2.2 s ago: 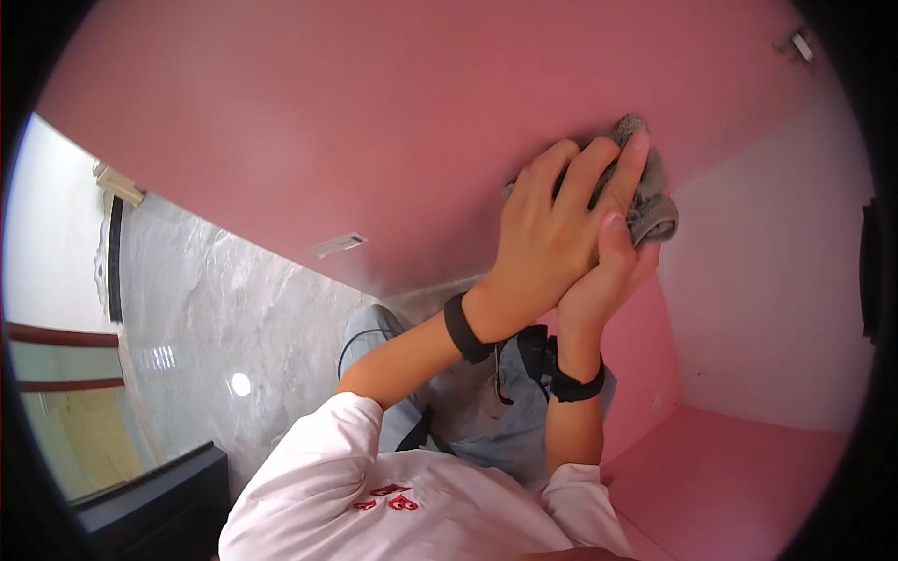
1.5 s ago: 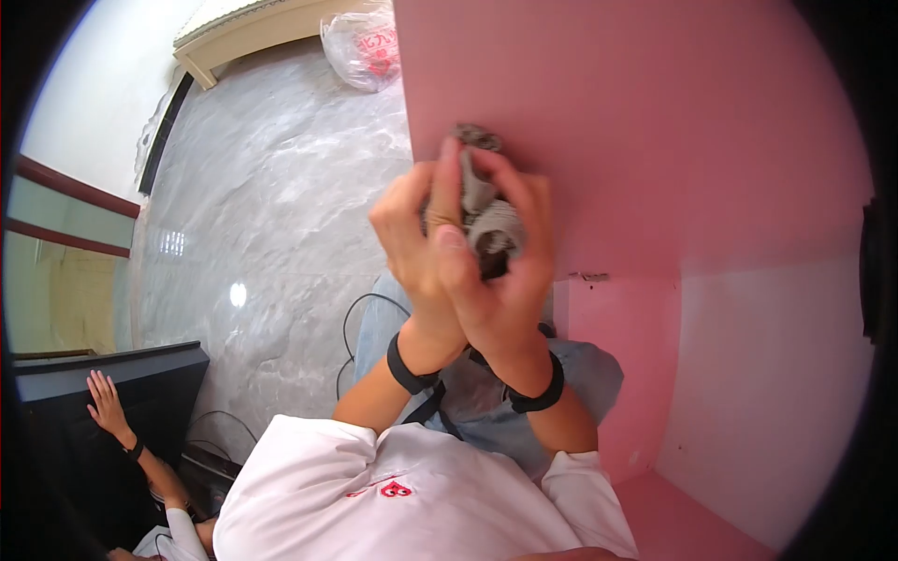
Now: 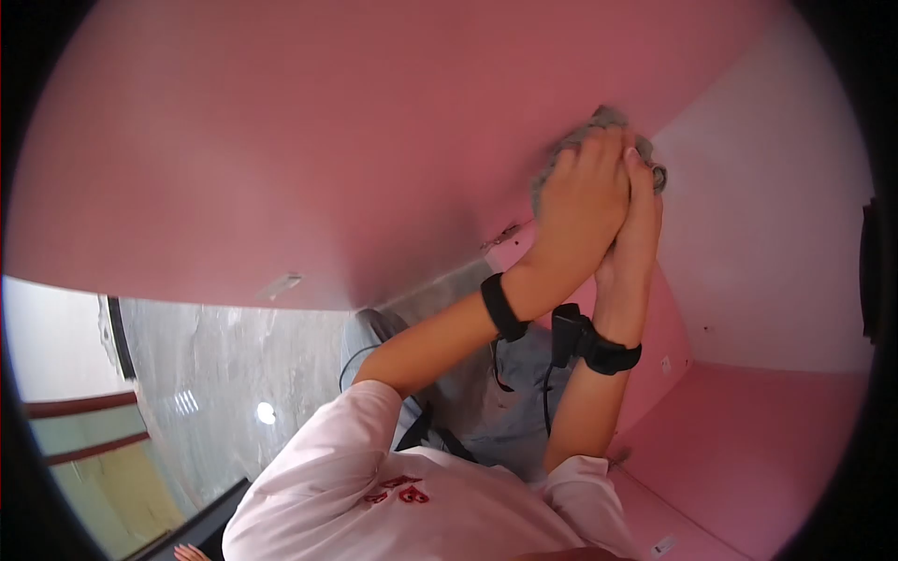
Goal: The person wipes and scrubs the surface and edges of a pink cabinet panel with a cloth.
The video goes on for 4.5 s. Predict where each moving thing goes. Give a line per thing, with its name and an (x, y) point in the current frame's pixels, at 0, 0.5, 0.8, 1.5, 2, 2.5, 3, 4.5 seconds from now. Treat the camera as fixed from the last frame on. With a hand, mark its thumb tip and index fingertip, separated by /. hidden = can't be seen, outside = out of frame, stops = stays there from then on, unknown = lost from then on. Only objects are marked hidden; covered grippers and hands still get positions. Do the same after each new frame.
gray cleaning cloth: (603, 140) (632, 143) (610, 126) (555, 123) (484, 141) (336, 229) (236, 344) (588, 149)
left hand: (619, 174)/(626, 133) (611, 172)/(624, 122) (611, 158)/(630, 107) (589, 152)/(599, 108) (514, 166)/(512, 124) (333, 242)/(303, 217) (283, 312)/(243, 296) (627, 211)/(637, 197)
right hand: (641, 140)/(618, 133) (642, 133)/(632, 132) (644, 121)/(629, 114) (617, 104)/(605, 110) (538, 124)/(508, 112) (307, 220)/(316, 200) (217, 357)/(220, 319) (634, 201)/(622, 167)

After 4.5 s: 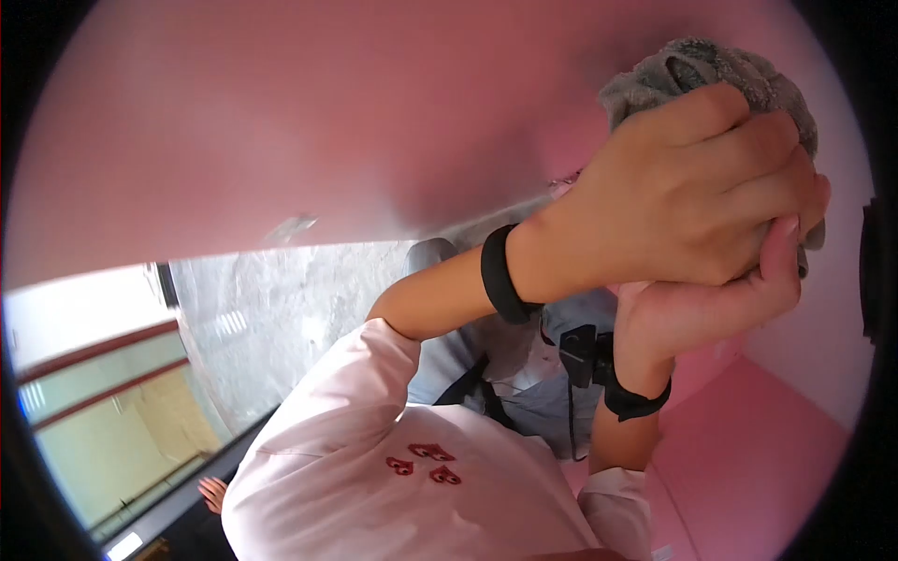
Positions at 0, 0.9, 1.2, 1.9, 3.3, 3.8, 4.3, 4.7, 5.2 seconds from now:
gray cleaning cloth: (716, 98) (405, 147) (296, 227) (322, 251) (291, 337) (589, 217) (658, 226) (451, 377) (532, 233)
left hand: (755, 212)/(776, 198) (426, 205)/(430, 186) (347, 230)/(316, 216) (349, 329)/(333, 290) (316, 353)/(216, 348) (583, 270)/(635, 195) (647, 234)/(715, 193) (221, 329)/(184, 304) (285, 227)/(279, 193)
right hand: (771, 204)/(761, 142) (474, 196)/(433, 165) (306, 294)/(292, 211) (368, 376)/(363, 296) (387, 383)/(380, 244) (598, 244)/(629, 188) (694, 211)/(661, 177) (508, 376)/(492, 337) (573, 218)/(529, 207)

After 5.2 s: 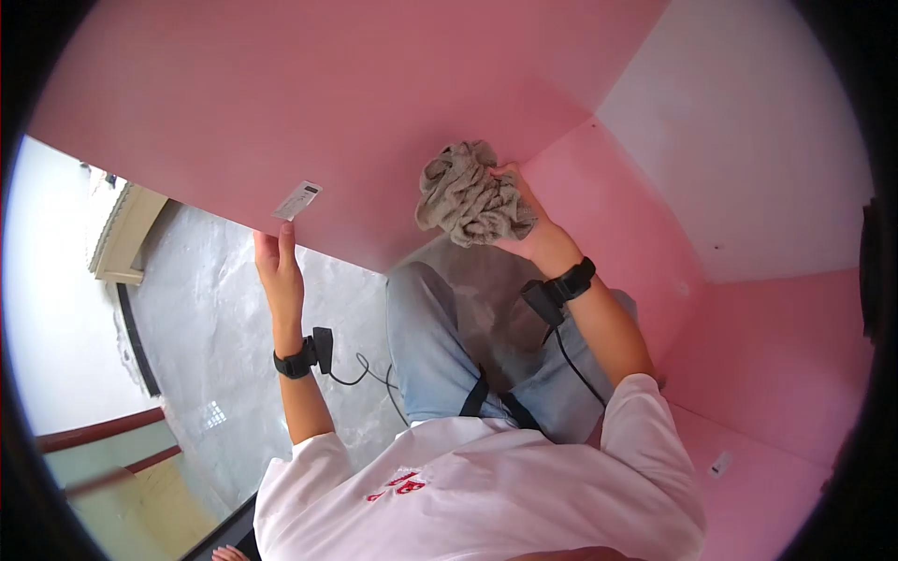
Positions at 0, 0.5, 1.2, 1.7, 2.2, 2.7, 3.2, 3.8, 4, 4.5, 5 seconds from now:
gray cleaning cloth: (471, 195) (434, 234) (452, 249) (498, 178) (488, 115) (451, 111) (515, 126) (499, 169) (525, 133) (512, 115) (475, 121)
left hand: (286, 219)/(277, 199) (256, 238)/(253, 221) (276, 256)/(252, 249) (490, 206)/(487, 164) (468, 172)/(490, 96) (99, 318)/(92, 294) (490, 168)/(511, 81) (479, 199)/(465, 155) (507, 173)/(488, 119) (505, 158)/(481, 97) (453, 177)/(431, 116)
right hand: (496, 171)/(464, 179) (441, 203)/(419, 215) (467, 219)/(441, 226) (509, 156)/(492, 162) (495, 72)/(466, 74) (489, 31)/(458, 44) (527, 69)/(476, 87) (471, 137)/(493, 140) (499, 101)/(508, 109) (491, 76)/(494, 88) (451, 85)/(460, 101)

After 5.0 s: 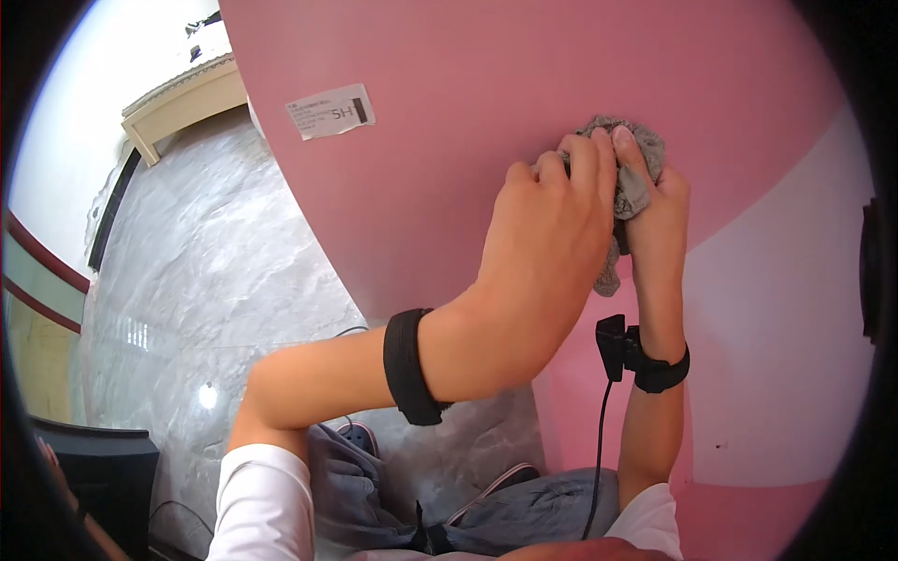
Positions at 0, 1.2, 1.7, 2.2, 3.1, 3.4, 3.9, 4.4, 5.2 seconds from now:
gray cleaning cloth: (623, 182) (279, 152) (561, 153) (642, 207) (687, 194) (640, 266) (663, 221) (682, 212) (694, 225)
left hand: (554, 242)/(585, 138) (258, 235)/(250, 146) (520, 229)/(519, 141) (611, 256)/(624, 190) (634, 209)/(679, 142) (605, 278)/(631, 219) (627, 245)/(655, 180) (653, 251)/(672, 175) (659, 264)/(676, 175)
right hand: (618, 122)/(606, 157) (256, 111)/(316, 134) (547, 120)/(566, 172) (646, 183)/(637, 213) (696, 148)/(680, 171) (647, 211)/(650, 240) (679, 177)/(670, 206) (693, 164)/(688, 194) (693, 167)/(691, 195)

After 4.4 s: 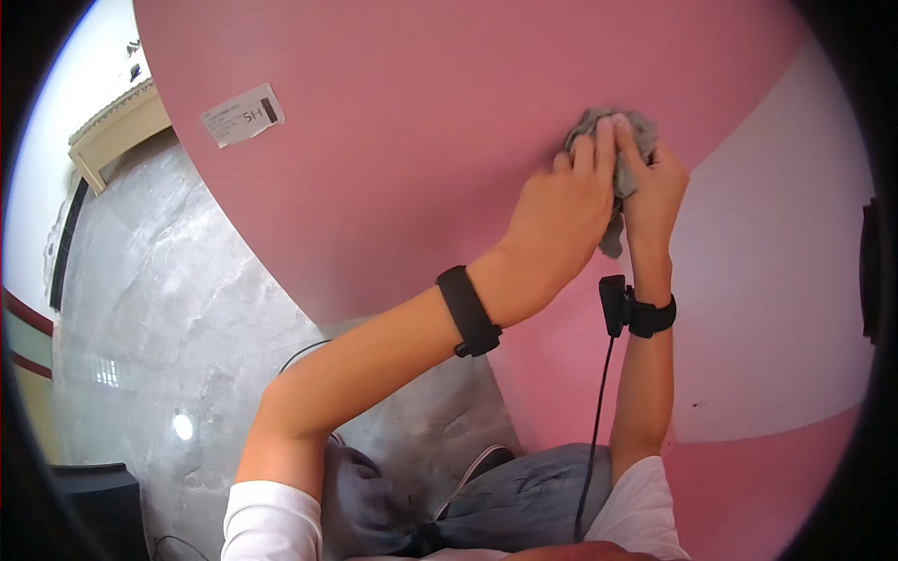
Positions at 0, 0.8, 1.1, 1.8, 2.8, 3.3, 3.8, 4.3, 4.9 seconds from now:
gray cleaning cloth: (617, 165) (633, 179) (616, 114) (593, 170) (278, 111) (198, 128) (441, 124) (591, 186) (675, 176)
left hand: (592, 209)/(600, 128) (600, 223)/(606, 129) (578, 188)/(594, 70) (562, 215)/(563, 108) (251, 248)/(223, 109) (187, 254)/(172, 151) (432, 229)/(430, 129) (565, 239)/(587, 168) (652, 209)/(693, 142)
right hand: (622, 116)/(622, 149) (625, 122)/(627, 151) (617, 65)/(621, 105) (587, 92)/(593, 125) (262, 69)/(315, 109) (193, 126)/(236, 127) (429, 105)/(472, 151) (604, 159)/(608, 185) (725, 164)/(684, 135)

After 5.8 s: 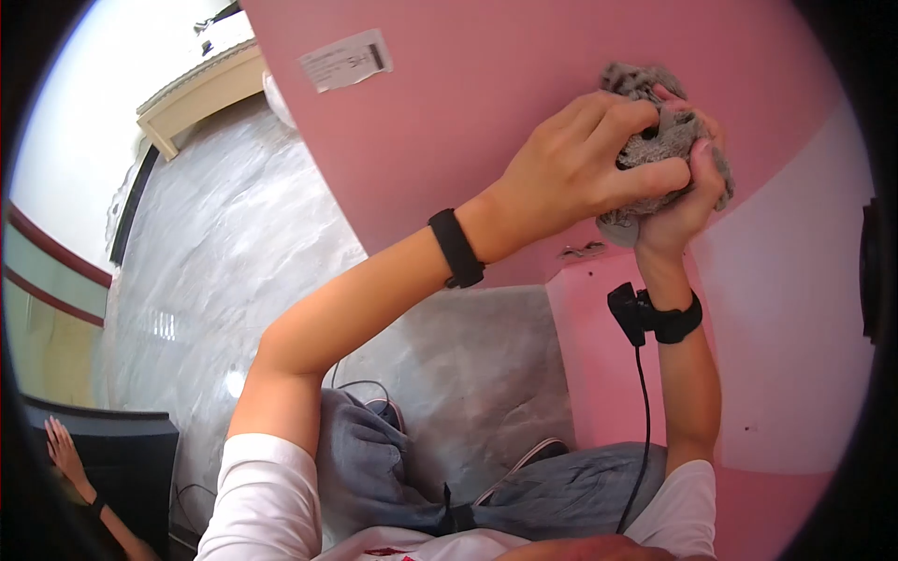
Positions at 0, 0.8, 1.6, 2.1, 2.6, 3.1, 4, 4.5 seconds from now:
gray cleaning cloth: (662, 151) (520, 134) (397, 183) (618, 170) (642, 182) (605, 158) (517, 164) (646, 193)
left hand: (638, 172)/(688, 179) (500, 182)/(527, 187) (409, 223)/(410, 226) (593, 199)/(616, 192) (617, 209)/(654, 186) (566, 191)/(608, 174) (514, 211)/(517, 181) (635, 216)/(638, 210)
right hand: (707, 135)/(673, 104) (543, 126)/(517, 98) (382, 188)/(384, 168) (630, 148)/(610, 145) (661, 153)/(638, 151) (623, 130)/(596, 114) (518, 157)/(518, 139) (665, 182)/(652, 167)

